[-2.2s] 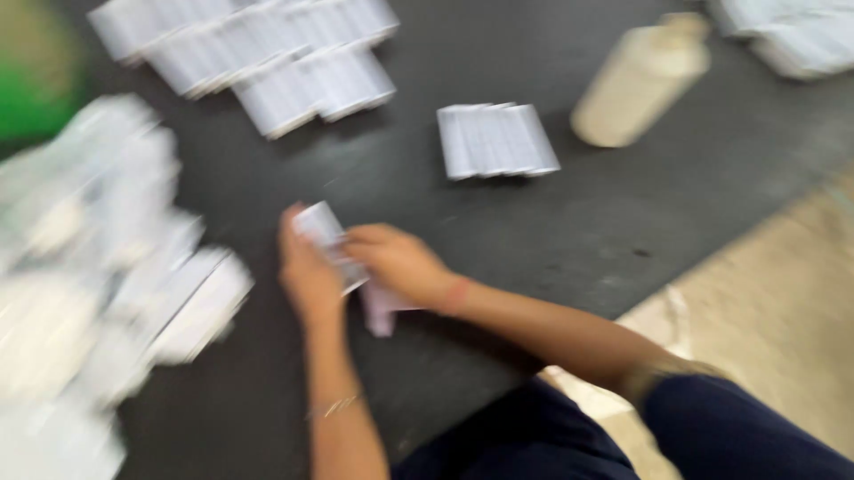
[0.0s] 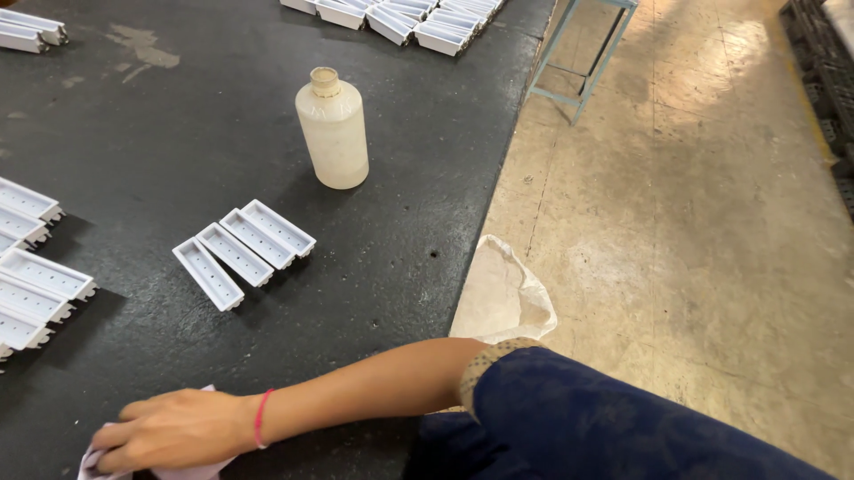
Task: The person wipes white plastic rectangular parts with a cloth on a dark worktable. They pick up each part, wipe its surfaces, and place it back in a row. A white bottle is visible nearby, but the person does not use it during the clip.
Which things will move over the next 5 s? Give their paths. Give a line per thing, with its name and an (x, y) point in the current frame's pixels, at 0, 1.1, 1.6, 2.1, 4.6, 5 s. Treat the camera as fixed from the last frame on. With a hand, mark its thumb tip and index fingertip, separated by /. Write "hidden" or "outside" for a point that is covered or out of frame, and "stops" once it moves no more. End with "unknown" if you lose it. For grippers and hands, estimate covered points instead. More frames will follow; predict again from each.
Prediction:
right hand: (139, 464)/(103, 469) (138, 451)/(98, 451) stops

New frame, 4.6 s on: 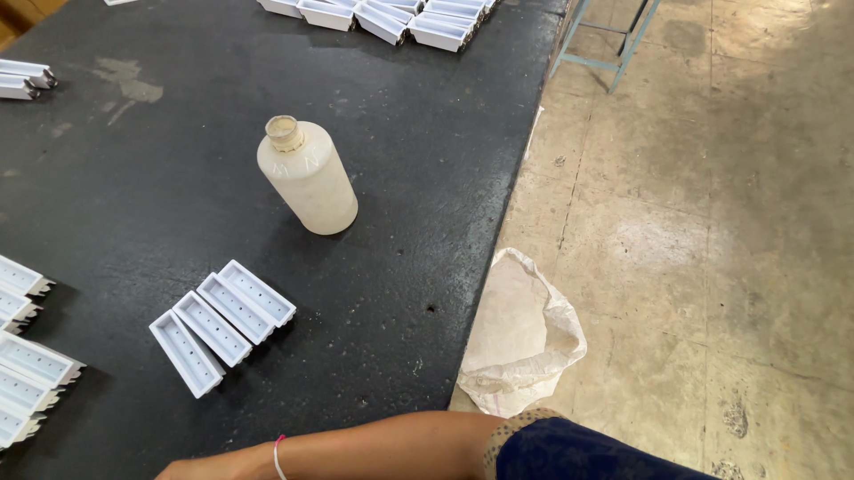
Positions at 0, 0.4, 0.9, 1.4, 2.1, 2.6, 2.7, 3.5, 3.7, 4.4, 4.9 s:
lilac cloth: hidden hidden hidden outside (215, 477) (217, 479) (217, 475) (213, 451) (177, 459) (231, 432) (231, 430)

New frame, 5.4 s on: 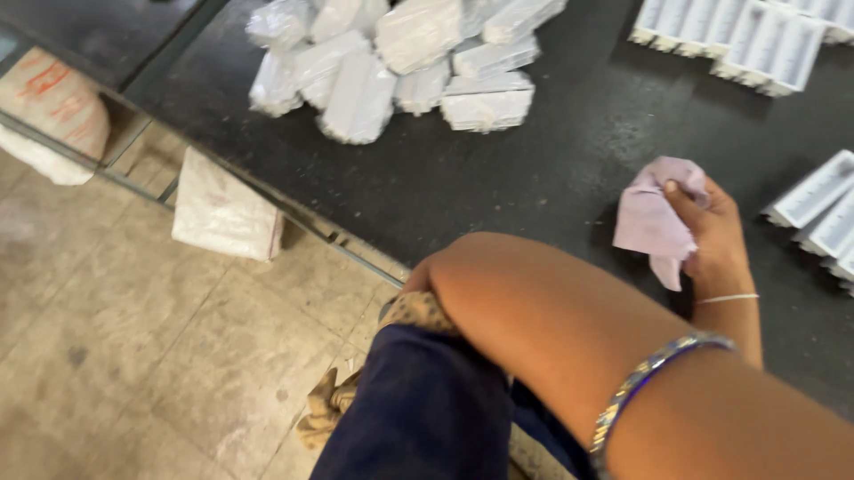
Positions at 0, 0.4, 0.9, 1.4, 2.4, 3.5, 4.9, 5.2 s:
lilac cloth: (657, 217) (639, 228) (616, 218) (604, 209) (671, 215) (576, 133) (534, 231) (525, 229)
white rectangular plastic part: (811, 189) (811, 189) (811, 189) (792, 195) (577, 157) (567, 136) (561, 147) (563, 147)
right hand: (666, 186)/(660, 173) (654, 196)/(648, 183) (633, 192)/(627, 179) (616, 200)/(611, 191) (686, 178)/(680, 164) (587, 101)/(575, 81) (556, 201)/(550, 175) (547, 198)/(544, 174)

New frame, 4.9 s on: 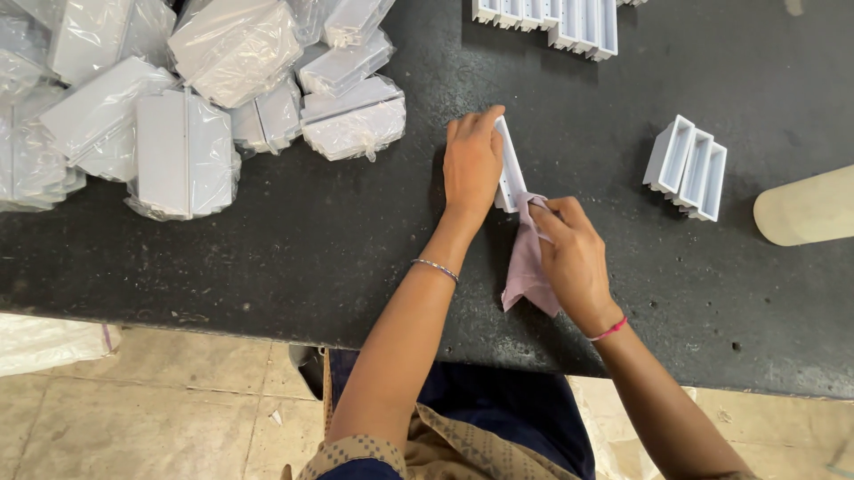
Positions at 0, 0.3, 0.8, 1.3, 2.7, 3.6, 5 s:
lilac cloth: (530, 264) (522, 266) (550, 265) (524, 259) (538, 213) (526, 213) (530, 262)
white rectangular plastic part: (508, 165) (508, 164) (509, 169) (511, 179) (512, 159) (496, 137) (500, 151)
left hand: (495, 131)/(499, 106) (493, 130)/(498, 105) (496, 132)/(504, 111) (508, 156)/(496, 128) (516, 175)/(518, 146) (490, 125)/(478, 93) (487, 134)/(482, 107)
right hand: (540, 229)/(527, 206) (533, 230)/(523, 207) (565, 231)/(556, 209) (539, 225)/(526, 200) (553, 182)/(538, 157) (540, 181)/(522, 157) (544, 231)/(528, 209)

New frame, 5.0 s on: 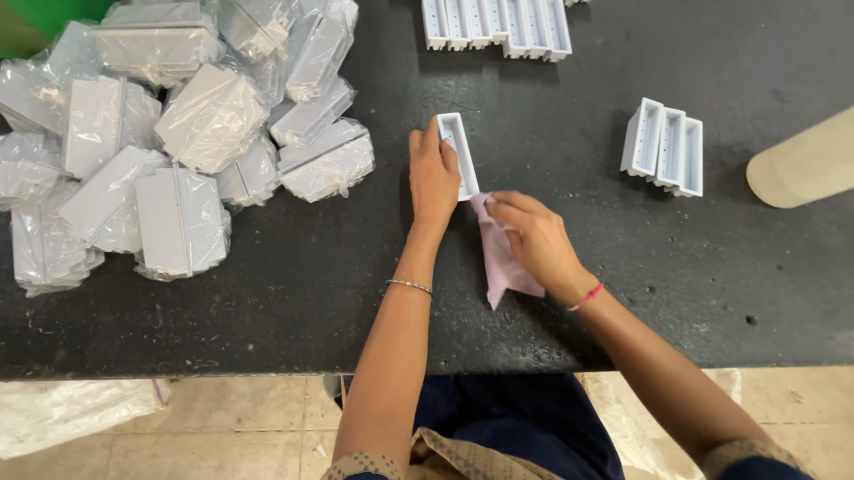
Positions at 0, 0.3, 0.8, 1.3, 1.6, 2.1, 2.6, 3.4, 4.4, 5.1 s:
lilac cloth: (503, 257) (551, 239) (583, 248) (604, 249) (604, 245) (609, 242) (614, 236) (601, 250) (615, 265) (618, 257)
white rectangular plastic part: (456, 156) (458, 161) (507, 134) (594, 69) (593, 57) (571, 35) (577, 36) (570, 34) stops
white rectangular plastic part: (645, 137) (645, 137) (645, 137) (645, 137) (645, 137) (645, 137) (645, 137) (645, 137) (629, 128) (500, 161)
white rectangular plastic part: (670, 147) (670, 147) (670, 147) (670, 147) (670, 147) (670, 147) (670, 147) (670, 147) (652, 132) (526, 168)
white rectangular plastic part: (691, 156) (691, 156) (691, 156) (691, 156) (691, 156) (691, 156) (691, 156) (691, 156) (656, 144) (527, 166)
left hand: (446, 143)/(437, 118) (452, 147)/(433, 130) (542, 159)/(531, 120) (631, 95)/(611, 85) (638, 101)/(635, 64) (617, 73)/(595, 43) (609, 67)/(592, 28) (701, 124)/(682, 92) (649, 146)/(646, 123) (509, 169)/(513, 155)
right hand: (512, 225)/(491, 207) (553, 206)/(545, 193) (573, 216)/(562, 207) (587, 218)/(577, 208) (587, 211)/(579, 203) (591, 208)/(580, 197) (597, 204)/(588, 200) (585, 215)/(575, 199) (594, 226)/(586, 208) (598, 226)/(589, 222)

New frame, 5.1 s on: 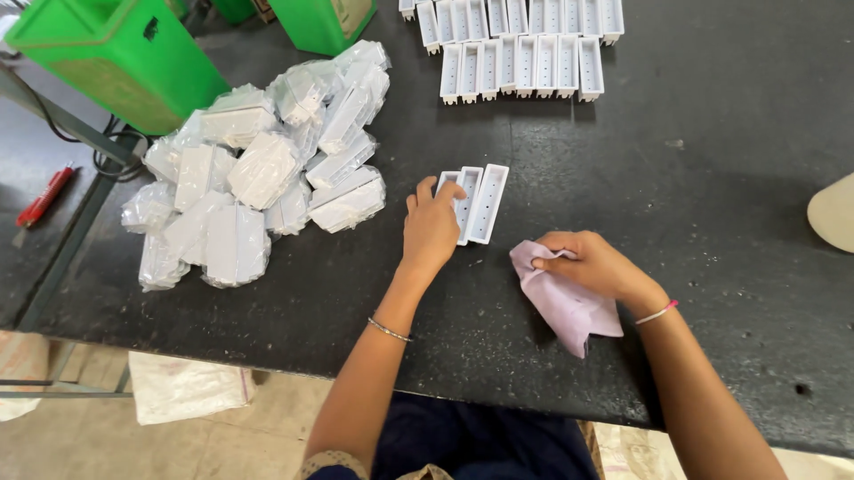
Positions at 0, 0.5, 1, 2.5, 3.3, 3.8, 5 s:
lilac cloth: (564, 300) (558, 261) (559, 245) outside outside outside (726, 179)
white plastic bottle: (834, 213) (834, 213) (834, 213) (842, 191) (817, 188) outside (678, 184)
white rectangular plastic part: (446, 197) (407, 180) (393, 182) (368, 201) (363, 206) (361, 208) (355, 192)
white rectangular plastic part: (466, 204) (447, 197) (433, 195) (398, 212) (398, 212) (398, 212) (407, 191)
white rectangular plastic part: (488, 203) (390, 211) stops
left hand: (452, 205)/(457, 192) (427, 184)/(422, 174) (426, 193)/(412, 199) (366, 195)/(357, 175) (361, 198)/(353, 181) (356, 198)/(350, 181) (421, 219)/(389, 176)
right hand: (539, 265)/(535, 260) (543, 230)/(536, 222) (555, 210)/(548, 200) outside outside outside (708, 101)/(719, 86)

